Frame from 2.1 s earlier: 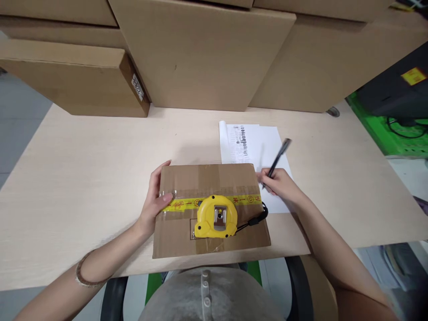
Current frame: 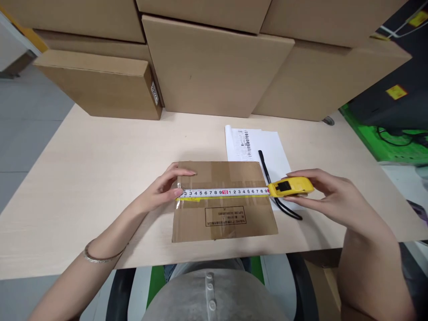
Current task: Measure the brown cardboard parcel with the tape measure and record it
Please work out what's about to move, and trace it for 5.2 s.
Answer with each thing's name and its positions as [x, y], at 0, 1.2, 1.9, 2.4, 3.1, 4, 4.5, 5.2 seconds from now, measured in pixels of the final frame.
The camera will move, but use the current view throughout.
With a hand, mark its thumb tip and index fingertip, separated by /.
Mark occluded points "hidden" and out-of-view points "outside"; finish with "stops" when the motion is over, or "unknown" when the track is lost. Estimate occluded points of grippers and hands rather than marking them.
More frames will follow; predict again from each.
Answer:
brown cardboard parcel with yellow tape: [223, 200] [225, 200] [227, 185] [225, 193] [229, 190] [219, 194] [226, 208] [223, 209]
yellow tape measure: [292, 186] [288, 182] [350, 199] [187, 182] [314, 176] [305, 160] [259, 129] [223, 146]
left hand: [182, 190]/[194, 174] [174, 167]/[193, 174] [175, 198]/[178, 169] [152, 180]/[179, 175] [171, 188]/[178, 176] [170, 223]/[178, 193] [210, 291]/[209, 240] [190, 139]/[210, 148]
right hand: [288, 196]/[289, 178] [284, 174]/[282, 181] [327, 196]/[323, 182] [177, 202]/[168, 179] [298, 185]/[298, 169] [293, 157]/[294, 153] [254, 126]/[260, 121] [206, 157]/[211, 145]

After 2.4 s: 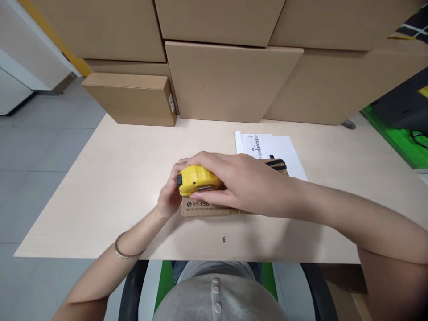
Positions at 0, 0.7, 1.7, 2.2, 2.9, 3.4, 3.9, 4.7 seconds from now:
brown cardboard parcel with yellow tape: [234, 192] [238, 189] [228, 193] [235, 205] [233, 208] [233, 206] [233, 205] [239, 200]
yellow tape measure: [199, 180] [327, 178] [314, 161] [267, 132] [233, 148] [288, 157] [294, 161] [282, 140]
left hand: [170, 177]/[193, 174] [186, 184]/[192, 175] [183, 217]/[191, 189] [219, 282]/[219, 231] [203, 142]/[220, 151] [218, 152]/[225, 152] [220, 153]/[224, 153] [210, 260]/[195, 214]
right hand: [191, 194]/[184, 176] [310, 187]/[310, 172] [303, 159]/[305, 155] [262, 129]/[269, 125] [217, 158]/[222, 147] [267, 169]/[273, 155] [274, 173]/[284, 157] [283, 131]/[275, 133]

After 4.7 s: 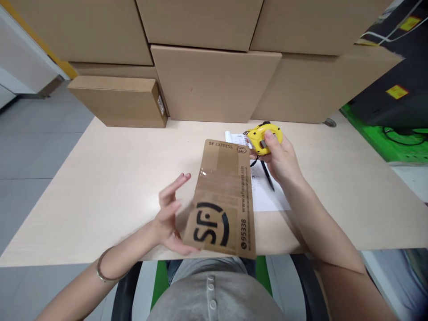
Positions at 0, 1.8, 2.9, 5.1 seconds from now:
brown cardboard parcel with yellow tape: [223, 196] hidden [213, 196] [213, 197]
yellow tape measure: [264, 138] [224, 187] stops
black pen: [267, 174] [275, 165] [290, 180] [290, 176]
right hand: [262, 130]/[258, 132] [267, 165]/[267, 182] [252, 183]/[265, 188] [255, 182]/[267, 187]

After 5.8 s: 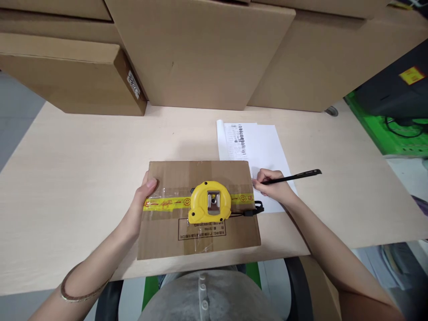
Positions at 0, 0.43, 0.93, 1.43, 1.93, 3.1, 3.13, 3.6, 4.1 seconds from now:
brown cardboard parcel with yellow tape: hidden hidden hidden [192, 213] [186, 213] [201, 208] [201, 208] [203, 213] hidden
yellow tape measure: [210, 202] [210, 202] [210, 202] [172, 174] [155, 171] [279, 166] [278, 164] [175, 181] [289, 178]
black pen: [291, 177] [288, 170] [262, 167] stops
right hand: [250, 182]/[263, 186] [247, 177]/[262, 185] [252, 167]/[249, 161] [170, 195]/[182, 164] [166, 178]/[140, 161] [270, 175]/[266, 147] [267, 176]/[263, 148] [174, 194]/[175, 172] [277, 168]/[281, 177]

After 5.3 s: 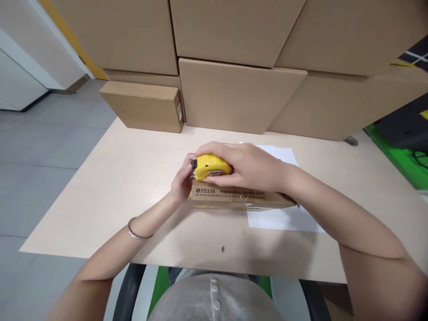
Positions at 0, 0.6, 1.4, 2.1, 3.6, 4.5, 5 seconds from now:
brown cardboard parcel with yellow tape: [241, 185] [241, 180] [241, 179] [241, 202] [242, 203] [243, 203] [232, 200]
yellow tape measure: [212, 167] [319, 175] [204, 192] [278, 154] [291, 162] [270, 137] [305, 147]
left hand: [188, 162]/[200, 165] [199, 172]/[202, 165] [182, 172]/[199, 168] [233, 258]/[234, 214] [228, 154]/[230, 156] [212, 169]/[221, 146] [192, 205]/[190, 183]
right hand: [210, 177]/[195, 162] [307, 186]/[305, 166] [204, 201]/[201, 187] [277, 146]/[274, 158] [277, 171]/[282, 147] [250, 149]/[263, 135] [303, 139]/[291, 141]

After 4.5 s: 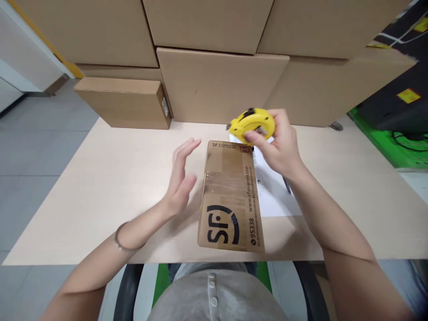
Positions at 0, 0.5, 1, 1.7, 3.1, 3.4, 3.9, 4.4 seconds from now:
brown cardboard parcel with yellow tape: [230, 193] [217, 191] [227, 193] [219, 192] stops
yellow tape measure: [252, 126] [287, 133] [250, 195] [241, 195] stops
black pen: [286, 183] [286, 183] [286, 183] [286, 183] [302, 177] [300, 174] [299, 176] [297, 174]
left hand: [197, 162]/[205, 138] [177, 200]/[171, 177] [188, 178]/[193, 161] [189, 176]/[192, 167] [186, 178]/[185, 165] stops
right hand: [233, 139]/[246, 124] [285, 126]/[275, 129] [243, 191]/[242, 184] [250, 194]/[245, 174] [258, 185]/[271, 191] stops

